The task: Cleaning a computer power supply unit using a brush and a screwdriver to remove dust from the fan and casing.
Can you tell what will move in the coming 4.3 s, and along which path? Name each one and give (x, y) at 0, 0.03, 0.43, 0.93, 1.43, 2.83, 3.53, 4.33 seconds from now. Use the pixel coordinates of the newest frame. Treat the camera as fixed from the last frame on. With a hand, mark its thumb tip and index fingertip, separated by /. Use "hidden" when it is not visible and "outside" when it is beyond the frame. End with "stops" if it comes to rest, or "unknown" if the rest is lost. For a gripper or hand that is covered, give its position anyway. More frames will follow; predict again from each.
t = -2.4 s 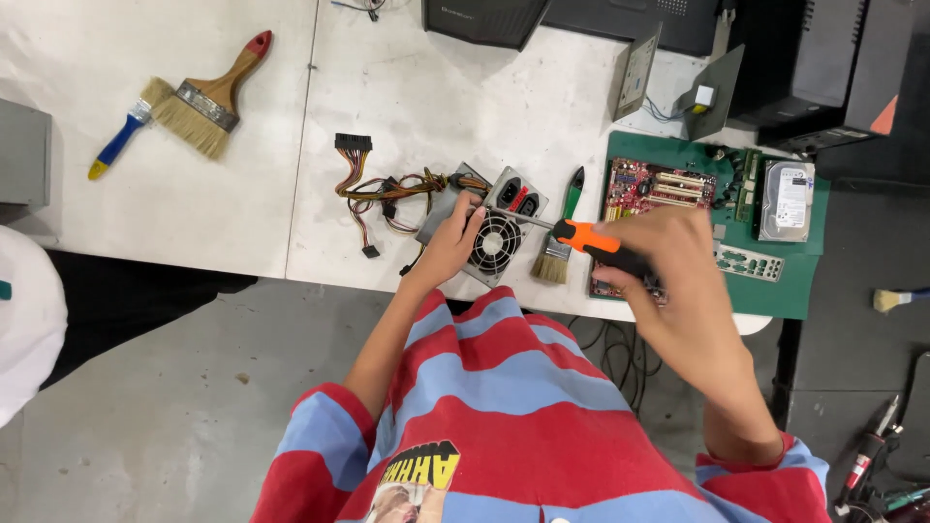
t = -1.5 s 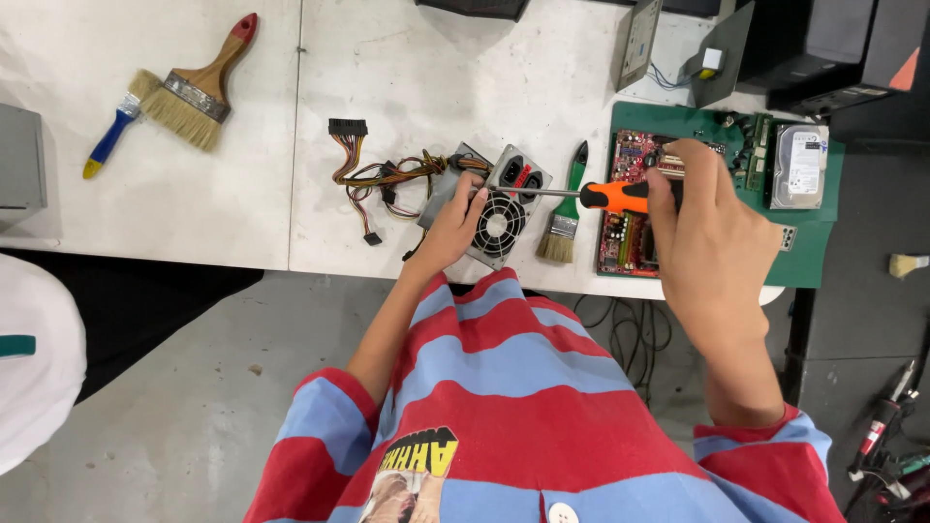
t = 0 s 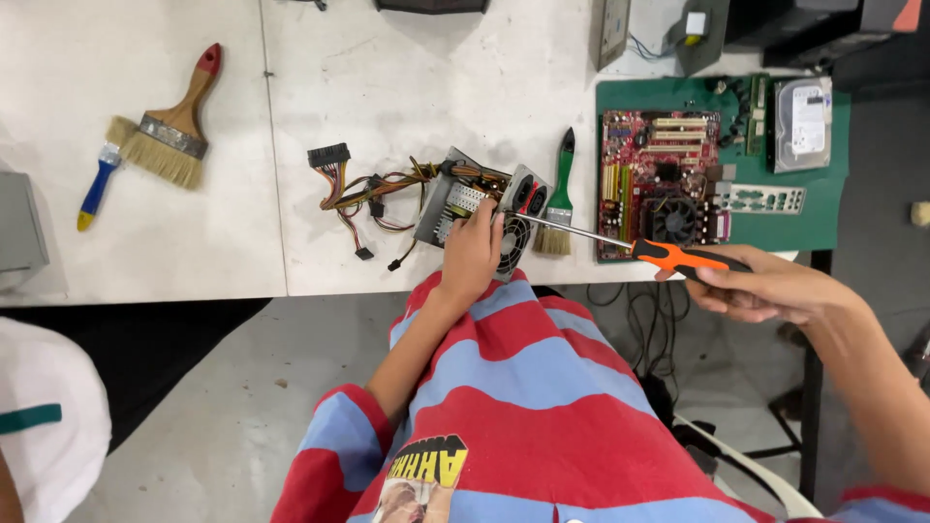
grey power supply unit with fan and cables: (480, 212) (482, 214) (483, 205) (477, 204) (472, 202) (470, 195) stops
long screwdriver with orange and black handle: (634, 248) (636, 254) (624, 272) (592, 285) (589, 282) (588, 259) (583, 260) (580, 257)
left hand: (502, 219)/(500, 213) (505, 221)/(502, 215) (522, 221)/(510, 212) (517, 233)/(505, 222) (514, 233)/(501, 222) (512, 231)/(500, 212) (506, 226)/(499, 209) (500, 224)/(494, 205)
right hand: (696, 275)/(661, 276) (700, 276)/(658, 287) (646, 304)/(655, 282) (607, 314)/(611, 289) (603, 305)/(606, 282) (617, 290)/(629, 270) (609, 300)/(613, 273) (609, 299)/(610, 275)

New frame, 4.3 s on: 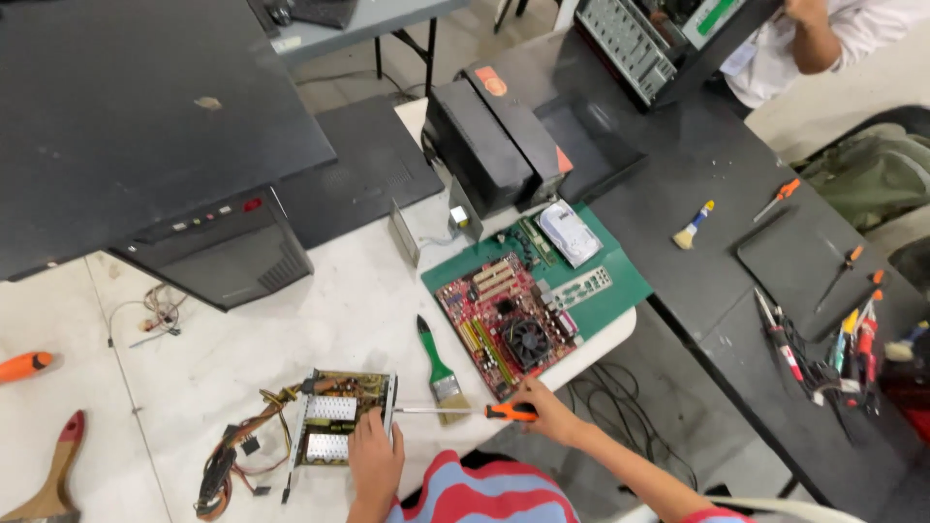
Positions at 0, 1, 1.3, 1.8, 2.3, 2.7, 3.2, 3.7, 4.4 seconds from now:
long screwdriver with orange and black handle: (474, 411) (471, 404) (469, 400) (468, 397) (477, 391) (419, 386) (392, 382) stops
left hand: (393, 423)/(381, 410) (405, 427)/(383, 403) (382, 426)/(390, 408) (380, 407)/(386, 398) (385, 392)/(383, 393) (420, 403)/(423, 403) (419, 406)/(417, 411) (420, 419)/(414, 408) (388, 453)/(368, 425)
right hand: (521, 431)/(508, 409) (519, 407)/(518, 390) (525, 406)/(503, 388) (527, 385)/(502, 383) (509, 419)/(506, 400) (429, 415)/(436, 397) (423, 413)/(422, 395) (419, 414)/(415, 413) (464, 270)/(465, 269)

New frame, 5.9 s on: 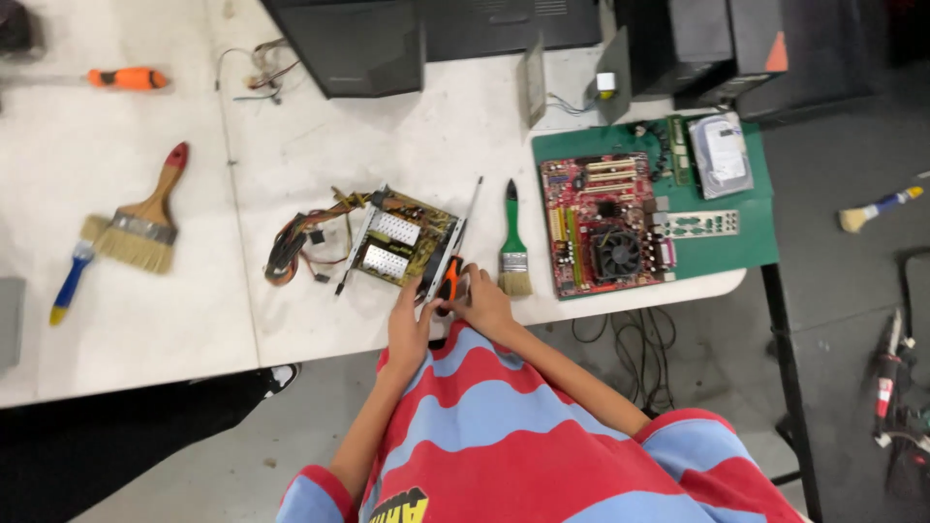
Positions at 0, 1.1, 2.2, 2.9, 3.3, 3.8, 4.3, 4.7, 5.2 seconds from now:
grey power supply unit with fan and cables: (408, 244) (389, 233) (403, 262) (402, 261) (399, 262) (400, 258) (398, 249) stops
long screwdriver with orange and black handle: (458, 250) (512, 282) (515, 240) (498, 233) (471, 239) (446, 249) (457, 253) (491, 301) (515, 305)
left hand: (439, 297)/(423, 276) (349, 270)/(356, 252) (350, 285)/(344, 273) (347, 283)/(348, 291) (342, 281)/(347, 288) (397, 270)/(369, 271) (401, 253)/(362, 270) (395, 247)/(382, 252) (399, 247)/(383, 247)
right hand: (443, 305)/(462, 276) (510, 318)/(510, 313) (486, 286)/(503, 296) (479, 281)/(495, 287) (471, 290)/(481, 291) (457, 292)/(466, 292) (491, 287)/(506, 268) (545, 321)/(553, 301) (561, 323)/(570, 320)

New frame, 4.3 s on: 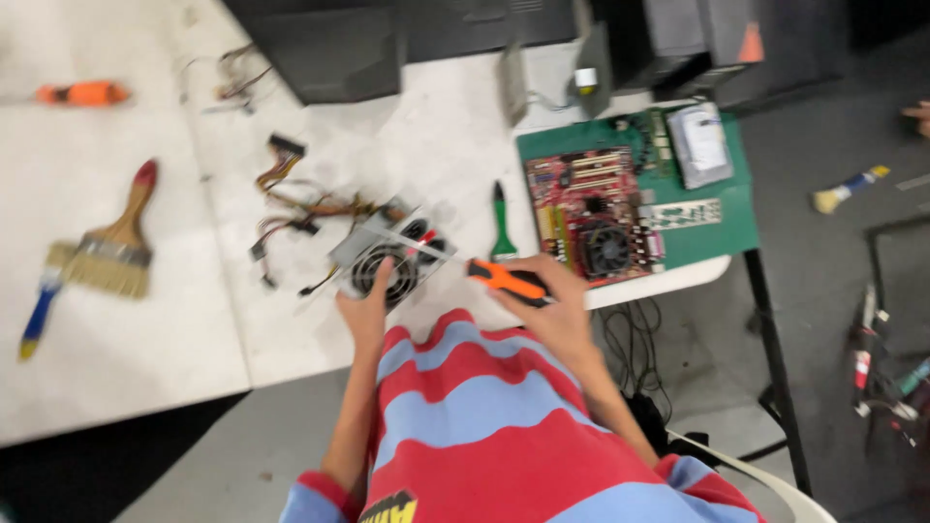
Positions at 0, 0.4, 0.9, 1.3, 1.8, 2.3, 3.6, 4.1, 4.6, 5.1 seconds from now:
long screwdriver with orange and black handle: (462, 264) (512, 305) (525, 306) (528, 319) (525, 331) (525, 327) (518, 331) (523, 335) (516, 337) (538, 322)
left hand: (393, 258)/(352, 276) (388, 253)/(373, 258) (391, 253)/(374, 253) (397, 261)/(378, 260) (414, 259)/(372, 263) (407, 262)/(371, 261) (403, 265)/(379, 260) (403, 259)/(367, 263) (402, 265)/(370, 265) (430, 267)/(386, 272)
right hand: (491, 291)/(505, 270) (547, 322)/(555, 301) (560, 320)/(569, 316) (559, 340)/(575, 336) (573, 352)/(566, 333) (567, 351)/(564, 332) (549, 364)/(551, 337) (552, 366)/(553, 341) (556, 372)/(542, 358) (589, 327)/(576, 335)

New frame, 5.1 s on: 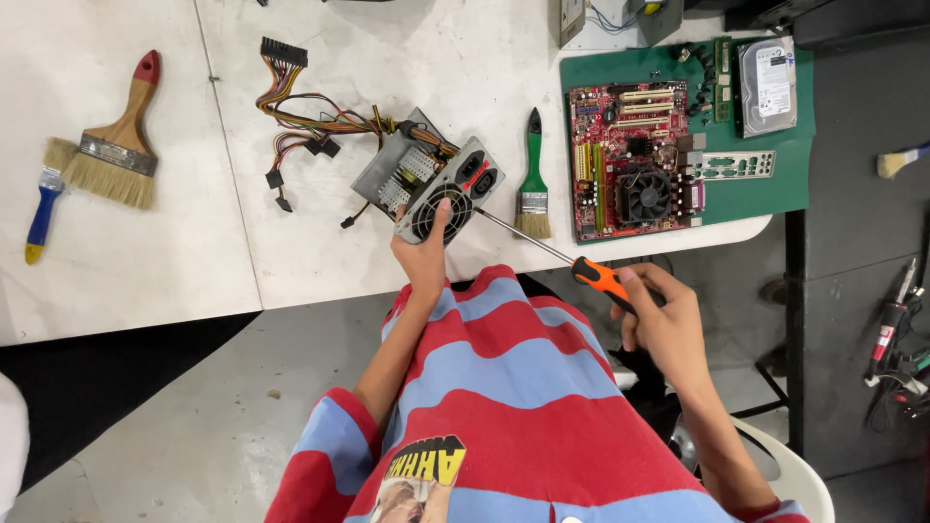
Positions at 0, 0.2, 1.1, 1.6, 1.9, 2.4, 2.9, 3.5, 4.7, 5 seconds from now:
long screwdriver with orange and black handle: (571, 263) (557, 272) (567, 267) (568, 268) (566, 269) (594, 247) (559, 266) stops
left hand: (458, 195)/(408, 199) (456, 196)/(408, 201) (452, 186)/(402, 190) (455, 196)/(409, 195) (457, 194)/(408, 197) (441, 192)/(392, 196) (435, 187)/(388, 192) (447, 189)/(399, 194) (453, 198)/(416, 197) (450, 191)/(403, 194)
right hand: (628, 271)/(611, 279) (586, 310)/(590, 287) (598, 305)/(631, 250) (603, 291)/(634, 245) (610, 293)/(604, 254) (625, 271)/(614, 253) (607, 290)/(593, 276) (615, 290)/(589, 288) (592, 307)/(589, 273) (592, 290)/(582, 264)

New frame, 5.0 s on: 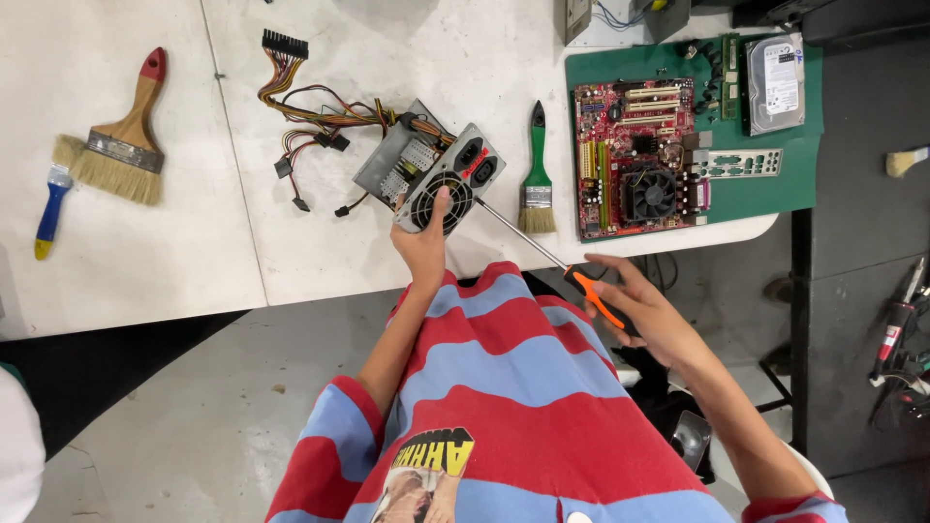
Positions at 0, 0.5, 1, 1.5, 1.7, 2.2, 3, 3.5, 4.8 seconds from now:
long screwdriver with orange and black handle: (564, 267) (569, 266) (568, 274) (573, 262) (571, 263) (570, 255) (564, 257) (556, 266) (537, 268)
left hand: (454, 185)/(408, 188) (457, 202)/(413, 199) (459, 202)/(417, 196) (458, 198)/(413, 195) (463, 203)/(419, 196) (472, 202)/(436, 195) (472, 199)/(449, 200) (464, 201)/(438, 196) (473, 217)/(446, 209)
right hand: (597, 285)/(587, 259) (599, 283)/(582, 258) (590, 281)/(571, 273) (599, 271)/(579, 253) (588, 296)/(589, 232) (585, 278)/(589, 235) (577, 283)/(581, 231) (566, 280)/(567, 240) (560, 307)/(572, 246)

